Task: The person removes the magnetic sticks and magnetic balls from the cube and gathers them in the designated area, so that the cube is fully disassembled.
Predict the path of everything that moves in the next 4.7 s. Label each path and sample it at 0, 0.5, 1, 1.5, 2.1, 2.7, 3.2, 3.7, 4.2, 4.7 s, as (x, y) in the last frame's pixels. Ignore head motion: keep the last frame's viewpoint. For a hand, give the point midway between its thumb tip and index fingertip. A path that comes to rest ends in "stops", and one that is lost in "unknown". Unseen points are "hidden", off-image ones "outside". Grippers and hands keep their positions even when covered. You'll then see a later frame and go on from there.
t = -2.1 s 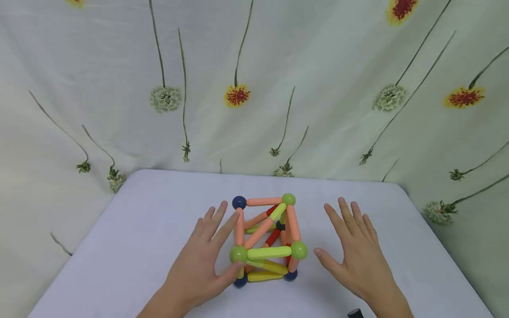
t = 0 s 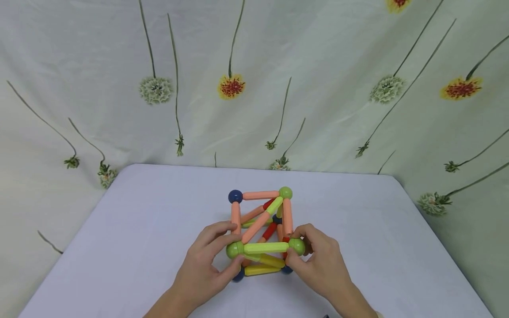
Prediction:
green magnetic ball: (297, 246) (298, 246) (304, 245) (316, 246) (331, 252) (336, 250) (325, 236) (330, 236) stops
long pink magnetic stick: (286, 258) (288, 258) (290, 258) (299, 256) (307, 258) (311, 257) (304, 251) (308, 248) stops
right hand: (281, 244) (281, 242) (290, 242) (298, 246) (309, 257) (312, 252) (303, 236) (308, 234) stops

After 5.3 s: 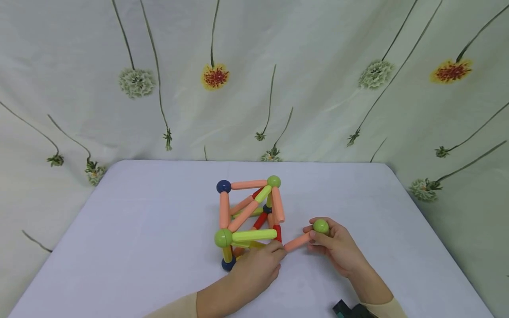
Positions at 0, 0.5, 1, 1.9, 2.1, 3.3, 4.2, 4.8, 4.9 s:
green magnetic ball: (321, 227) (322, 228) (334, 222) (327, 214) (327, 214) (316, 216) (306, 193) (300, 176) (300, 176)
long pink magnetic stick: (298, 241) (299, 242) (311, 238) (330, 241) (332, 241) (326, 247) hidden hidden hidden
left hand: (273, 261) (272, 260) (268, 267) (265, 279) (264, 281) (265, 286) (265, 289) (264, 293) (264, 294)
right hand: (299, 227) (300, 228) (312, 222) (311, 213) (313, 213) (301, 215) (296, 194) (292, 177) (292, 178)

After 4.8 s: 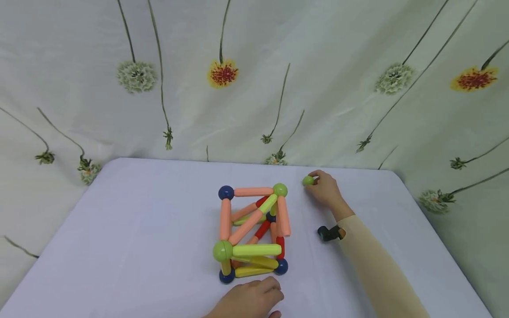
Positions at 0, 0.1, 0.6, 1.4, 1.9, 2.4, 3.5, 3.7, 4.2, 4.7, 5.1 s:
long pink magnetic stick: hidden hidden hidden (317, 192) (327, 212) (327, 234) (313, 263) (308, 266) stops
left hand: (271, 310) (271, 311) (271, 313) (272, 314) (274, 316) (274, 317) outside outside (271, 306) (224, 254) (223, 249)
right hand: (298, 182) (298, 182) (298, 184) (309, 182) (315, 201) (314, 222) (300, 249) (296, 251) (296, 250) (302, 241) (274, 250)

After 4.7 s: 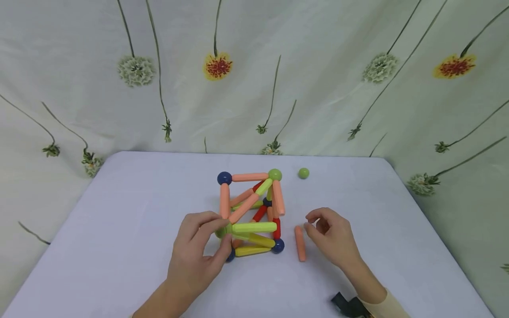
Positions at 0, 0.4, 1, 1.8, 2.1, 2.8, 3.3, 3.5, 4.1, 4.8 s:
long lime magnetic stick: (254, 227) (254, 227) (254, 227) (285, 214) (307, 207) (315, 232) (309, 241) stops
left hand: (222, 229) (221, 227) (220, 229) (221, 228) (222, 229) (221, 228) (220, 227) (220, 225) (218, 222) (219, 217)
right hand: (295, 222) (268, 229) (250, 229) (281, 217) (300, 213) (308, 237) (300, 247) (300, 249) (297, 221) (267, 188)

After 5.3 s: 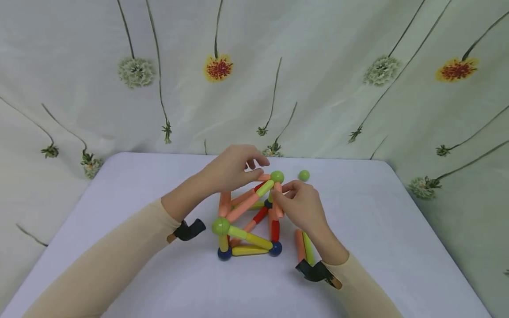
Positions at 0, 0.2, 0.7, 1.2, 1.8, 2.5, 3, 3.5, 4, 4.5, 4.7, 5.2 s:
long pink magnetic stick: (278, 201) (280, 200) (283, 199) (300, 199) (319, 214) (323, 243) (314, 246) stops
left hand: (255, 172) (266, 166) (270, 177) (268, 179) (243, 163) (196, 203) (203, 221) (209, 226) (212, 230) stops
right hand: (266, 191) (267, 191) (268, 193) (282, 194) (299, 211) (311, 237) (306, 241) (311, 230) (273, 218) (221, 221) (218, 223) (222, 217)

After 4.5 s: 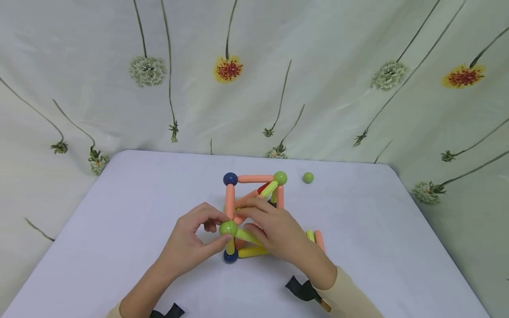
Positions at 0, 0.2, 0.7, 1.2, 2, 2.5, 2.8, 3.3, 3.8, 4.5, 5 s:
long pink magnetic stick: (248, 209) (248, 210) (249, 211) (261, 215) (308, 222) (329, 236) (335, 239) (330, 246) stops
right hand: (230, 220) (226, 222) (230, 217) (247, 221) (299, 207) (317, 218) (323, 223) (315, 231) (308, 212) (263, 188) (268, 192)

